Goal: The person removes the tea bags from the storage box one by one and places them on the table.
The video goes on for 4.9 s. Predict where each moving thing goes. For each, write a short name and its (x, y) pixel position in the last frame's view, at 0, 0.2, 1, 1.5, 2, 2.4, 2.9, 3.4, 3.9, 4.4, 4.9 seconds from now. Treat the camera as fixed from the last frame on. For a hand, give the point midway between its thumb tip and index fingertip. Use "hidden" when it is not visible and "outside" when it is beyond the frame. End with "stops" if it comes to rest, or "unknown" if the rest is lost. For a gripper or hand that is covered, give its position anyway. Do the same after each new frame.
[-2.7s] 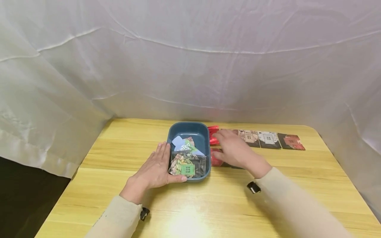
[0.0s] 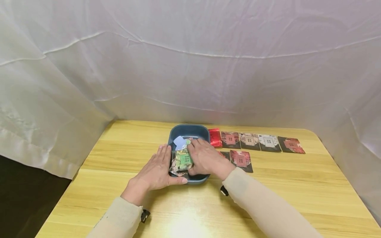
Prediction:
light green and black tea bag: (185, 160) (186, 158) (208, 150) (230, 150) (252, 157) (267, 161) (263, 163) (262, 163) (262, 163) (262, 163) (262, 169)
right hand: (190, 160) (192, 158) (212, 150) (233, 149) (256, 156) (270, 161) (267, 163) (265, 164) (265, 164) (263, 162) (243, 144)

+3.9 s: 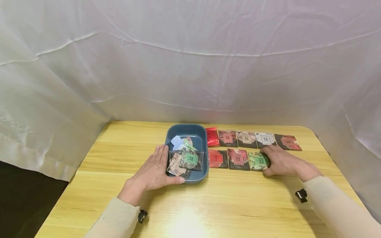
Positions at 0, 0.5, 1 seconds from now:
right hand: (262, 161) (260, 160) (240, 142)

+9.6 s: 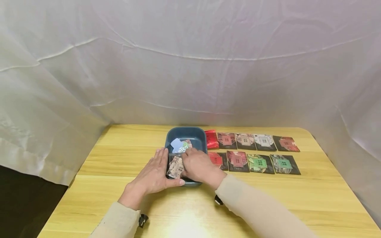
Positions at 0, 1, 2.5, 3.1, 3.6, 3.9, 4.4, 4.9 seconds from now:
beige and black tea bag: hidden (176, 163) (178, 164) (177, 165) (177, 165) (178, 166) (185, 159) (208, 156)

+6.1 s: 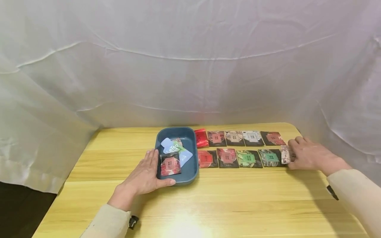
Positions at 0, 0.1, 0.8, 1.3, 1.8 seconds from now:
beige and black tea bag: (286, 155) (289, 156) (288, 156) (288, 157) (300, 155)
right hand: (289, 157) (292, 157) (293, 158) (291, 155) (258, 144)

